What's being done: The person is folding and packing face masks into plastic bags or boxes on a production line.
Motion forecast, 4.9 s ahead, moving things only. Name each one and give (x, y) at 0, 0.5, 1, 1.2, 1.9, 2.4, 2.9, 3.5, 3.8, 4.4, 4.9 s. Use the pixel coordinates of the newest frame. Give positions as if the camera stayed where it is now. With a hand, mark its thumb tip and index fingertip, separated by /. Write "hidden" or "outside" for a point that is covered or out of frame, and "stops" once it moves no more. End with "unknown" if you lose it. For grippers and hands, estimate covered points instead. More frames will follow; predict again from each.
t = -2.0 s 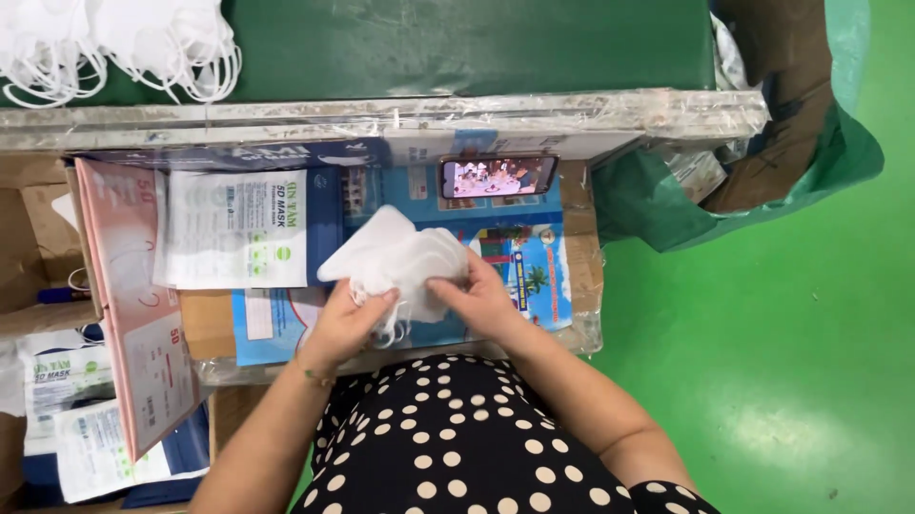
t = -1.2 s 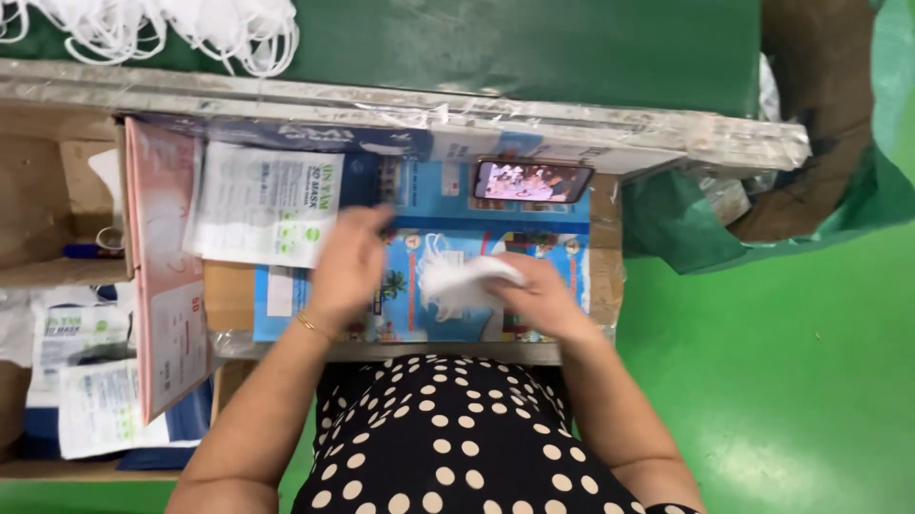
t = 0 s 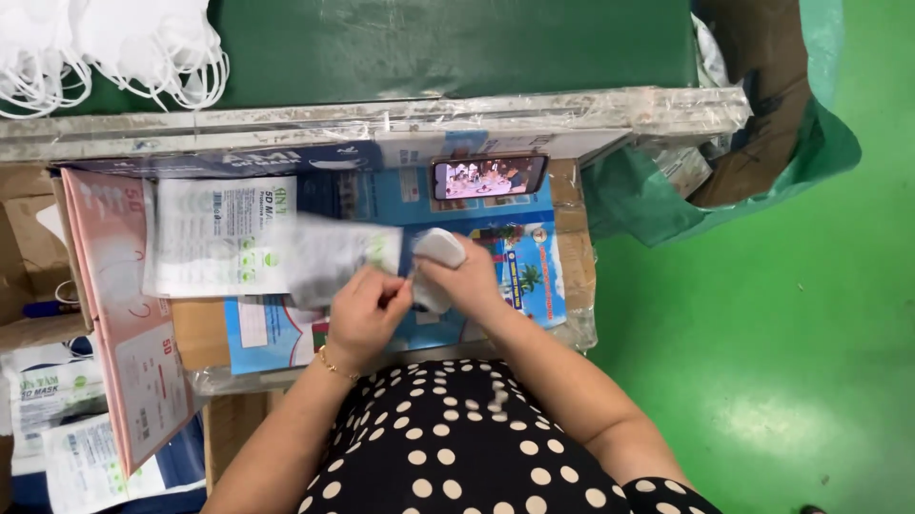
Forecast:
white and navy mask pouch: (343, 260) (391, 312) (400, 316) (419, 315) (532, 120) (698, 36) stops
stack of white face masks: (150, 40) (150, 40) (150, 40) (150, 40) (150, 40) outside (411, 232) (309, 212) (400, 255) (430, 276) (437, 291)
left hand: (403, 280)/(392, 282) (412, 285)/(410, 279) (395, 286)/(398, 276) (406, 295)/(407, 285) (298, 159)/(262, 117) (245, 22)/outside (393, 257)/(400, 234) (297, 243)/(303, 216) (366, 275)/(375, 244) (418, 308)/(412, 235) (430, 298)/(439, 247)
right hand: (422, 263)/(425, 247) (422, 313)/(417, 304) (418, 302)/(415, 274) (416, 297)/(414, 284) (546, 203)/(525, 198) (458, 260)/(459, 252) (442, 266)/(442, 220) (499, 237)/(498, 225) (464, 268)/(450, 252) (440, 294)/(442, 249) (429, 306)/(427, 269)

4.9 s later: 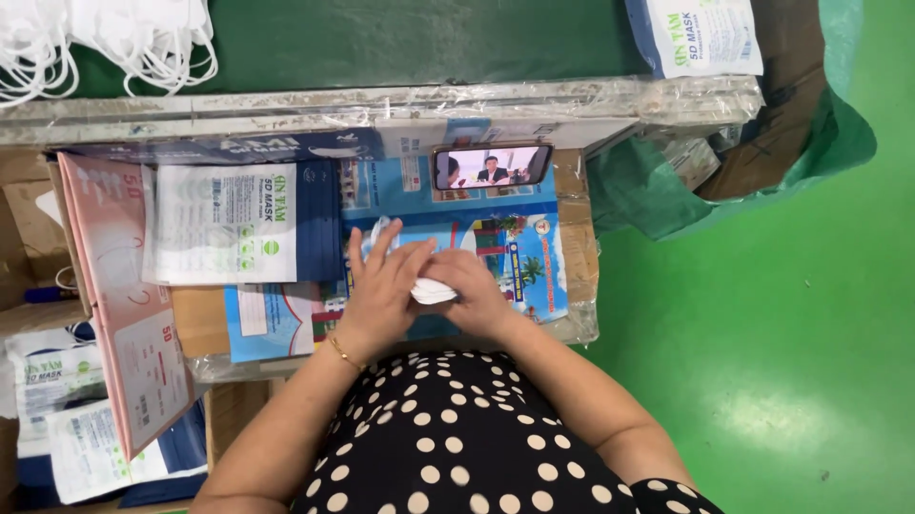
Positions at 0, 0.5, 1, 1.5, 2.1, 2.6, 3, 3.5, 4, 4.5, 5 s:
stack of white face masks: (430, 288) (602, 365) (427, 267) (419, 276) (442, 261) (420, 282) hidden hidden hidden hidden hidden
white and navy mask pouch: (243, 223) (243, 223) (233, 225) (242, 223) (364, 238) (377, 290) (384, 285) (410, 311) (393, 311) (589, 97) (695, 34)
stack of white face masks: (149, 29) (149, 29) (149, 29) (149, 29) (149, 29) (149, 29) (149, 29) (149, 29) (149, 29) (149, 29) outside
left hand: (426, 295)/(433, 243) (305, 229)/(300, 205) (302, 231)/(292, 213) (306, 230)/(293, 241) (402, 283)/(389, 272) (395, 272)/(386, 247) (369, 258)/(363, 252) (401, 299)/(402, 287) (391, 293)/(389, 282) (326, 121)/(273, 57) (305, 9)/outside
right hand: (425, 302)/(423, 265) (473, 289)/(461, 273) (450, 288)/(423, 261) (449, 296)/(433, 278) (421, 262)/(430, 244) (415, 304)/(406, 286) (405, 324)/(402, 273) (414, 305)/(412, 282) (421, 306)/(425, 301) (525, 216)/(510, 203) (456, 269)/(455, 251)

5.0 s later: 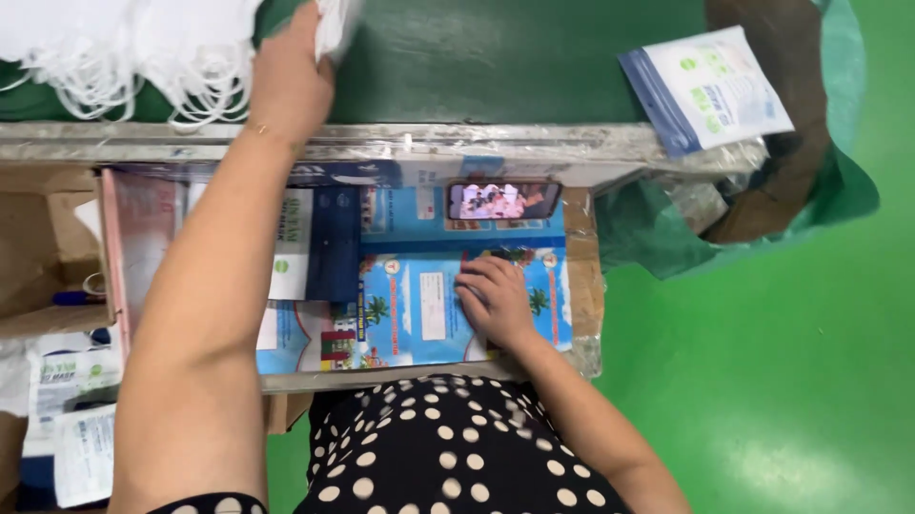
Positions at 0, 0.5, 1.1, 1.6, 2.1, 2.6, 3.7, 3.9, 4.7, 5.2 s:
stack of white face masks: (333, 26) (420, 256) (422, 280) (422, 294) (421, 295) (421, 295) (425, 301) (584, 396) (445, 295) (441, 290)
white and navy mask pouch: (293, 243) (293, 243) (293, 243) (293, 243) (293, 243) (293, 243) (293, 243) (293, 243) (265, 237) (261, 239)
left hand: (327, 54)/(326, 15) (390, 293)/(352, 212) (411, 300)/(423, 241) (407, 304)/(424, 258) (407, 306)/(421, 259) (408, 306)/(419, 258) (386, 299)/(394, 258) (319, 246)/(314, 218) (309, 237)/(298, 204) (305, 206)/(291, 204)
right hand: (462, 294)/(461, 277) (447, 278)/(450, 247) (419, 306)/(418, 272) (417, 309)/(413, 284) (416, 311)/(410, 286) (417, 313)/(410, 286) (443, 313)/(420, 291) (462, 304)/(457, 296) (473, 311)/(448, 280) (461, 303)/(446, 266)

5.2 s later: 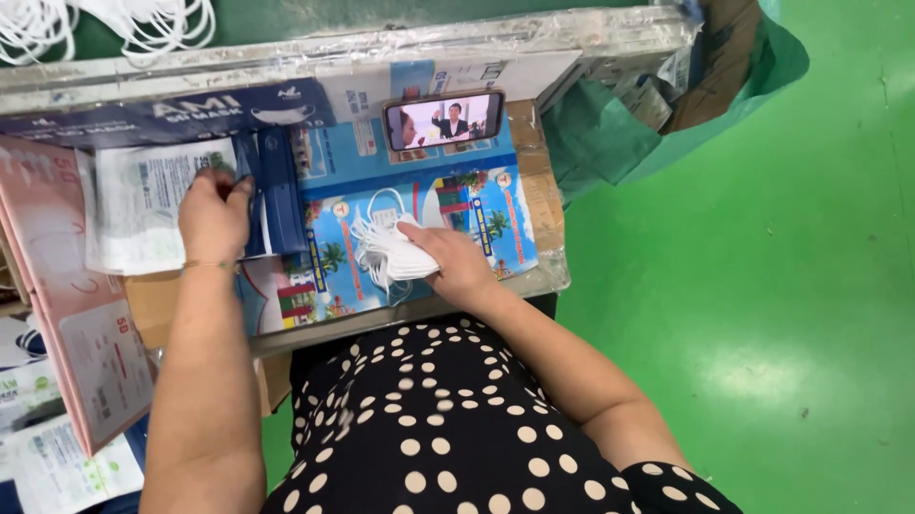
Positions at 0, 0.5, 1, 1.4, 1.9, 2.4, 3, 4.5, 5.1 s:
stack of white face masks: (399, 250) (354, 291) (390, 230) (399, 260) hidden hidden hidden hidden hidden
white and navy mask pouch: (174, 204) (274, 227) (282, 237) (340, 272) (366, 265) (364, 293) (370, 292) outside outside
stack of white face masks: (160, 19) (160, 19) (160, 19) (160, 19) (160, 19) (160, 19) (160, 19) (374, 214) (393, 228)
left hand: (242, 181)/(226, 180) (329, 265)/(314, 258) (368, 262)/(354, 266) (360, 248)/(345, 230) (339, 232)/(334, 237) (360, 283)/(359, 269) (374, 289)/(376, 275) (353, 256)/(323, 182) (383, 270)/(386, 213)
right hand: (424, 262)/(401, 225) (371, 304)/(367, 273) (388, 259)/(387, 232) (403, 292)/(387, 272) (399, 295)/(386, 258) (391, 296)/(383, 268) (400, 286)/(387, 275) (415, 253)/(410, 222) (402, 273)/(394, 247)

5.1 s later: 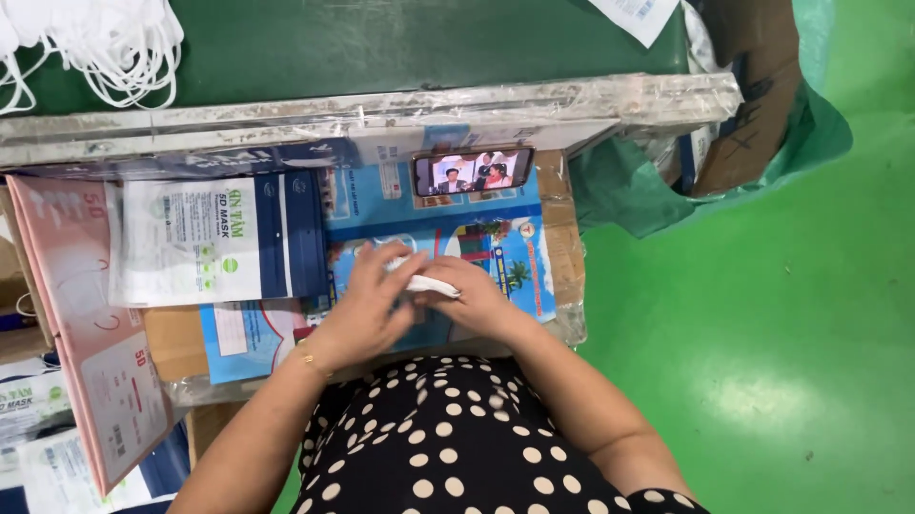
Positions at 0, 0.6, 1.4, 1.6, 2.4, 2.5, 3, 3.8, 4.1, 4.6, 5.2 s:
stack of white face masks: (425, 281) (417, 280) (359, 315) (369, 300) (387, 306) hidden hidden hidden hidden hidden hidden
white and navy mask pouch: (203, 240) (188, 250) (282, 243) (295, 244) (363, 311) (365, 304) (396, 323) (616, 19) stops
stack of white face masks: (114, 40) (114, 40) (114, 40) (114, 40) (114, 40) (114, 40) (114, 40) outside (442, 197) (417, 273) (408, 272)
left hand: (402, 302)/(409, 247) (280, 247)/(279, 221) (327, 278)/(314, 277) (351, 292)/(340, 291) (344, 276)/(348, 278) (335, 269)/(333, 265) (382, 313)/(384, 297) (274, 18)/outside (410, 218)/(413, 183) (397, 304)/(401, 230) (391, 286)/(399, 242)
right hand: (421, 305)/(413, 278) (444, 298)/(424, 261) (380, 330)/(384, 287) (388, 283)/(397, 267) (400, 343)/(386, 301) (394, 331)/(383, 285) (398, 311)/(393, 293) (492, 240)/(480, 224) (487, 261)/(499, 200) (423, 293)/(420, 251) (423, 289)/(418, 249)

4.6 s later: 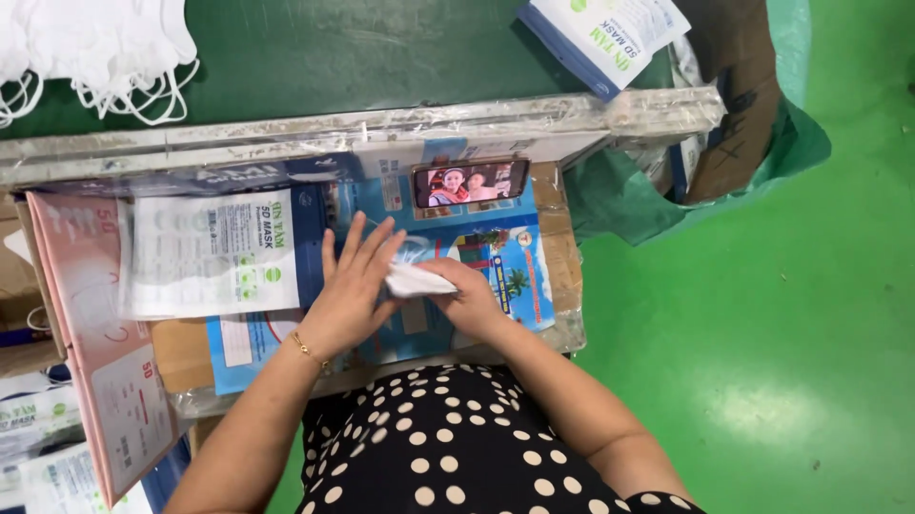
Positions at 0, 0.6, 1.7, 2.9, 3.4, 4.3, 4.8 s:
stack of white face masks: (417, 278) (409, 277) (410, 293) (384, 377) (441, 267) hidden hidden
white and navy mask pouch: (224, 253) (224, 253) (224, 253) (293, 254) (380, 250) (405, 297) (425, 321)
left hand: (398, 310)/(402, 238) (393, 293)/(400, 249) (390, 299)/(397, 245) (337, 272)/(327, 276) (401, 303)/(390, 301) (365, 279)/(358, 273) (395, 319)/(397, 304)
right hand: (424, 300)/(421, 258) (424, 296)/(419, 256) (418, 310)/(408, 273) (429, 351)/(415, 329) (424, 273)/(429, 260) (406, 339)/(404, 290) (418, 326)/(415, 304)

